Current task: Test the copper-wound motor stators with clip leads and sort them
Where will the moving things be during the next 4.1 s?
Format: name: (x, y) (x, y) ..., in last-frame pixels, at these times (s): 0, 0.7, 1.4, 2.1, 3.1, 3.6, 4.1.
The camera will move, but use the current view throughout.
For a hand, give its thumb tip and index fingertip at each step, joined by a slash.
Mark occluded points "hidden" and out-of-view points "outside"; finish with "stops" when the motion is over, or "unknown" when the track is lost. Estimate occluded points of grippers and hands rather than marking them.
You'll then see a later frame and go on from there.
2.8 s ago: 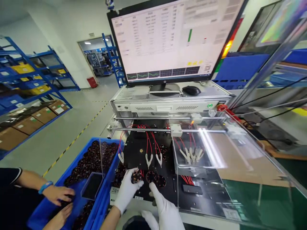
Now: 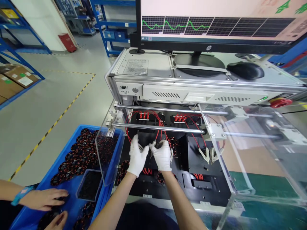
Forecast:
clear acrylic sliding cover: (261, 160) (261, 160) (261, 160) (280, 177) (150, 167) (146, 172) (146, 172)
white clip with red lead: (140, 148) (147, 148) (147, 149) hidden hidden (144, 154) (144, 154)
white clip with red lead: (171, 154) (167, 149) (157, 150) hidden (169, 156) stops
white clip with red lead: (205, 155) (205, 155) (205, 155) (205, 155) (205, 155) (205, 155) (200, 146)
white clip with red lead: (212, 154) (212, 154) (212, 154) (212, 154) (212, 154) (212, 154) (213, 148)
left hand: (147, 144)/(140, 136) (149, 140)/(148, 137) (149, 140)/(149, 137) (181, 153)/(178, 142) (192, 180)/(177, 158) (189, 162)/(185, 151) (205, 144)/(203, 144)
right hand: (151, 143)/(158, 144) (162, 146)/(164, 149) (157, 142)/(162, 146) (306, 220)/outside (226, 157)/(217, 155) (219, 146)/(219, 148) (209, 140)/(206, 136)

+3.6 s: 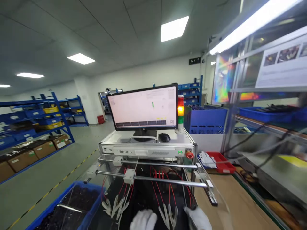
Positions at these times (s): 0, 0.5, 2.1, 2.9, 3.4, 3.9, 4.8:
copper-wound stator: hidden hidden hidden outside (170, 214) stops
white clip with red lead: (165, 217) (161, 202) hidden outside outside outside outside
white clip with red lead: (173, 217) (172, 205) hidden hidden hidden hidden (193, 216)
left hand: (140, 217)/(141, 204) (165, 199)/(165, 200) outside outside unknown
right hand: (184, 206)/(186, 210) (169, 195)/(171, 192) unknown

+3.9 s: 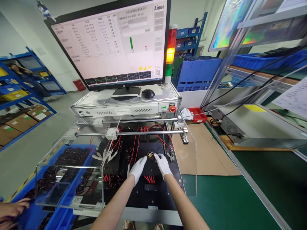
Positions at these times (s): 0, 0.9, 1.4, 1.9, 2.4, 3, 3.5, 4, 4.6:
white clip with red lead: (129, 170) (131, 168) (133, 162) (143, 156) (143, 156) (147, 150) (149, 155) stops
white clip with red lead: hidden (169, 153) (165, 154) (156, 154) (154, 156) (155, 153) (153, 154) stops
white clip with red lead: (171, 156) (171, 156) hidden hidden hidden hidden (169, 156) (166, 152) (160, 154)
left hand: (147, 156)/(147, 159) (132, 169)/(129, 164) (138, 163)/(137, 160) (143, 150)/(140, 150) (145, 150)/(142, 151) (151, 156)/(152, 143) (151, 150)/(151, 147) stops
right hand: (155, 155)/(154, 155) (168, 154)/(170, 149) (161, 154)/(163, 154) (155, 146)/(157, 148) (156, 149)/(157, 150) (154, 148)/(157, 149) (168, 157)/(168, 158) (162, 153)/(164, 153) (159, 147)/(163, 151)

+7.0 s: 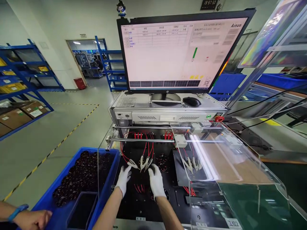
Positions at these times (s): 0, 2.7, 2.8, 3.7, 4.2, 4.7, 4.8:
copper-wound stator: hidden hidden hidden hidden outside (142, 162) (142, 162)
white clip with red lead: (132, 164) hidden hidden hidden (123, 169) stops
white clip with red lead: (149, 164) hidden hidden (164, 170) stops
left hand: (132, 165)/(128, 163) outside outside outside outside (142, 166)/(143, 165) (142, 167)/(143, 165)
right hand: (149, 169)/(149, 163) outside outside outside unknown

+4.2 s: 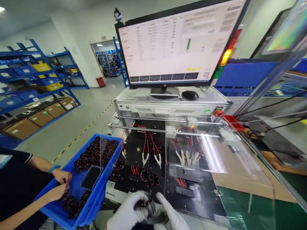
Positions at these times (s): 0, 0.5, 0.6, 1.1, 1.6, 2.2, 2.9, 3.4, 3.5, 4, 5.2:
copper-wound stator: (143, 206) (138, 148) (138, 149) (138, 148) (138, 148) (138, 148) (138, 148) hidden hidden hidden hidden
white clip with red lead: (124, 153) (124, 153) (124, 153) (125, 152) (124, 152) (129, 151) (131, 150) (136, 147) (136, 148) (135, 147) (130, 149)
white clip with red lead: (145, 159) (145, 159) (145, 159) (148, 154) (143, 148) (142, 149) (142, 149) stops
white clip with red lead: (158, 160) (158, 160) (158, 160) (158, 160) (158, 160) (158, 160) (158, 160) (159, 157) (155, 154) (144, 150) (145, 150)
left hand: (150, 208)/(149, 202) (139, 153)/(140, 152) (139, 154)/(141, 153) (127, 155)/(131, 152) (127, 150)/(127, 151) (130, 145)/(129, 145) (130, 145)/(127, 142) (138, 141)/(139, 141) stops

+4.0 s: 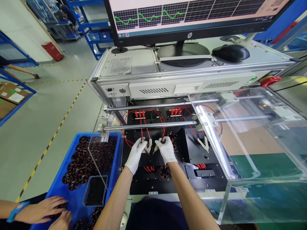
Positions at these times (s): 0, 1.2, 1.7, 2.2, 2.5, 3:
clear acrylic sliding cover: (252, 144) hidden (166, 178) (137, 173) (128, 165) (128, 165)
white clip with red lead: (145, 147) (138, 150) stops
white clip with red lead: hidden (215, 144) (215, 144) (215, 144) (214, 144) (223, 140)

